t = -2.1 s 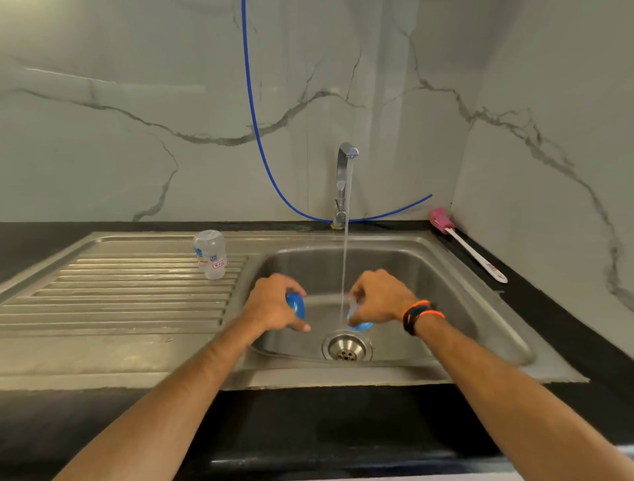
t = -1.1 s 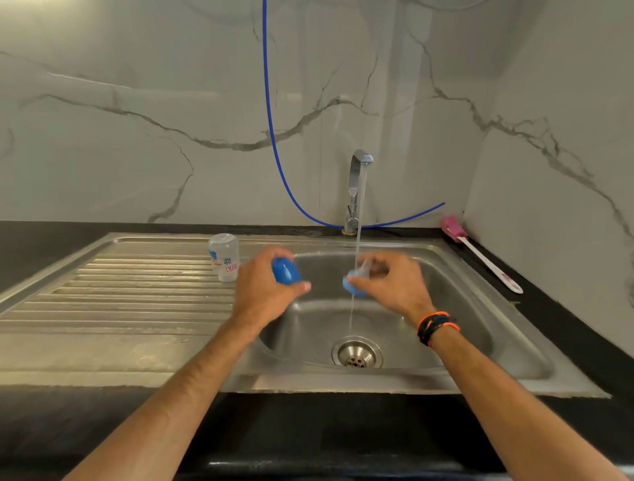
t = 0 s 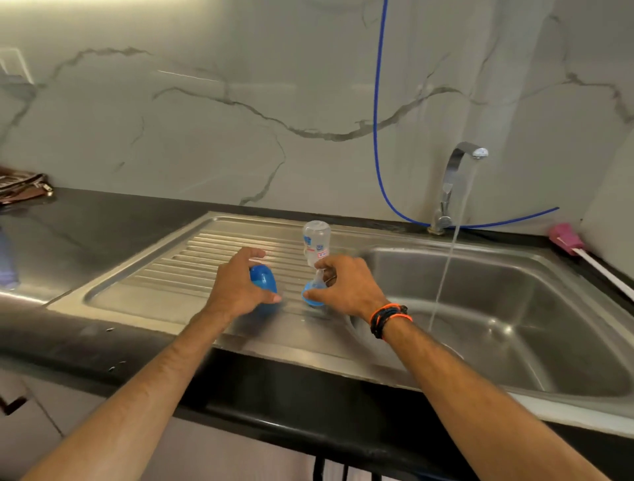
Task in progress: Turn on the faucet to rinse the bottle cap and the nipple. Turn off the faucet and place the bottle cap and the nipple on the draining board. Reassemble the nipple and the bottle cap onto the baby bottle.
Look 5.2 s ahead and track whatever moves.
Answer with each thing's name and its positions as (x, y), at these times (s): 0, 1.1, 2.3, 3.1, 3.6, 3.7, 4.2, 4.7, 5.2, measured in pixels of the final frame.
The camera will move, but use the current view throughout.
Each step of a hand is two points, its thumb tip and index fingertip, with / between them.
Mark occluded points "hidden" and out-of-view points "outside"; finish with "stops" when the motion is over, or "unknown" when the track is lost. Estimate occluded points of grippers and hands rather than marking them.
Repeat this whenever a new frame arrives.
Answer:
bottle nipple with blue ring: (314, 293) (310, 297) (310, 297) (310, 297) (310, 297) (310, 297) (319, 288) (459, 285) (492, 249)
clear baby bottle: (316, 243) (316, 243) (316, 243) (323, 252) (315, 226) (312, 220) (300, 226) (407, 276) (418, 254)
left hand: (284, 298)/(264, 256) (420, 270)/(400, 244) (442, 301)/(424, 278) (336, 234)/(325, 207) (330, 221)/(312, 200) (327, 214)/(309, 191) (315, 218)/(292, 192) (405, 268)/(403, 254) (422, 250)/(415, 237)
right hand: (304, 292)/(316, 263) (441, 252)/(449, 242) (455, 219)/(458, 243) (373, 258)/(378, 256) (351, 273)/(355, 268) (338, 269)/(345, 268) (309, 299)/(323, 282) (453, 287)/(458, 281) (502, 246)/(490, 244)

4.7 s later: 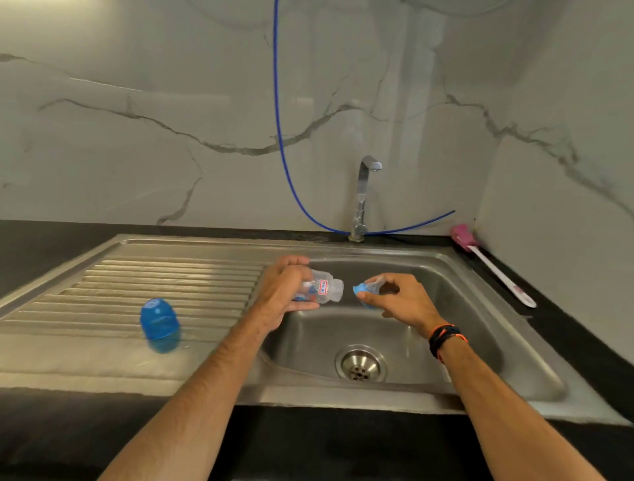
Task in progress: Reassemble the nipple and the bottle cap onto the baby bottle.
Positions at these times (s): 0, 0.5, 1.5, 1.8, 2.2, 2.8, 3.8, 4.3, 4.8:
bottle nipple with blue ring: (366, 291) (389, 254) (396, 337) (393, 330) (396, 338) (374, 269) (361, 294) (361, 292) (355, 280)
clear baby bottle: (317, 288) (326, 265) (311, 321) (314, 322) (310, 327) (334, 282) (345, 317) (347, 317) (346, 308)
left hand: (311, 280)/(310, 266) (326, 262)/(322, 249) (327, 330)/(324, 304) (328, 327)/(325, 303) (321, 338)/(320, 312) (332, 275)/(332, 276) (357, 334)/(349, 299) (357, 333)/(351, 299) (358, 322)/(347, 291)
right hand: (358, 294)/(364, 287) (394, 251)/(386, 250) (385, 343)/(398, 336) (378, 330)/(394, 331) (383, 340)/(397, 336) (373, 276)/(374, 259) (349, 277)/(366, 296) (358, 298)/(356, 282) (358, 287)/(357, 267)

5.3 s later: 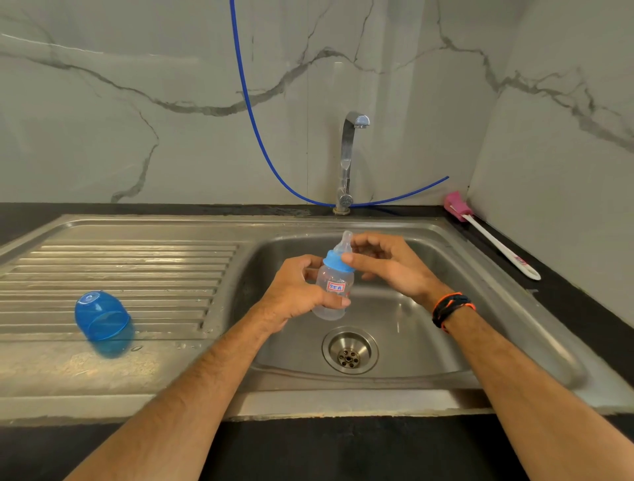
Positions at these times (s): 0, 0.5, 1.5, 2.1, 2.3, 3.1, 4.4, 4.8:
bottle nipple with blue ring: (340, 258) (341, 260) (345, 253) (357, 248) (352, 252) (351, 249) outside outside
clear baby bottle: (333, 292) (333, 293) (344, 296) (346, 294) (346, 300) (345, 294) (9, 286) outside
left hand: (350, 304)/(331, 269) (349, 306)/(331, 268) (365, 310)/(366, 295) (371, 306)/(362, 294) (369, 312)/(362, 294) (365, 308)/(359, 290) (63, 275)/(43, 253) outside
right hand: (341, 261)/(340, 245) (338, 259)/(341, 244) (334, 255)/(329, 265) (327, 256)/(327, 256) (320, 265)/(316, 262) (320, 258)/(321, 255) (135, 306)/(153, 277) (64, 335)/(94, 293)

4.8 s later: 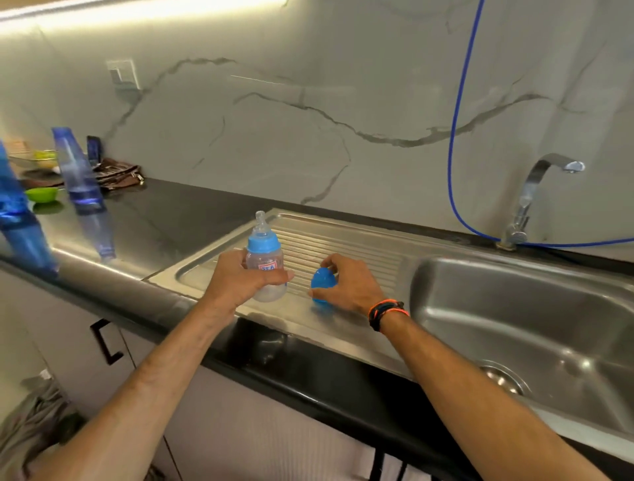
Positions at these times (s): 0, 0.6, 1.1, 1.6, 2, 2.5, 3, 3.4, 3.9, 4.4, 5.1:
blue bottle cap: (323, 283) (438, 239) (494, 238) (477, 260) (478, 266) (465, 255) (468, 256) (461, 247) (445, 240) (445, 240) (427, 214)
bottle nipple with blue ring: (263, 239) (373, 244) (463, 269) (461, 274) (462, 278) hidden hidden hidden hidden hidden hidden
clear baby bottle: (266, 274) (367, 274) (448, 284) (447, 283) (448, 289) (436, 273) (442, 283) (434, 271) (428, 268) (429, 268) (415, 245)
left hand: (292, 271)/(277, 257) (394, 281)/(376, 267) (469, 302)/(452, 265) (468, 304)/(453, 270) (461, 309)/(464, 286) (447, 286)/(447, 257) (454, 301)/(453, 286) (446, 287)/(441, 264) (446, 285)/(439, 272) (446, 287)/(441, 275) (416, 280)/(392, 247)
right hand: (308, 291)/(321, 269) (433, 236)/(435, 222) (490, 241)/(494, 224) (475, 267)/(473, 244) (480, 276)/(470, 248) (456, 261)/(459, 240) (463, 266)/(455, 242) (443, 247)/(446, 245) (443, 258)/(448, 245) (433, 253)/(446, 241) (409, 229)/(425, 219)

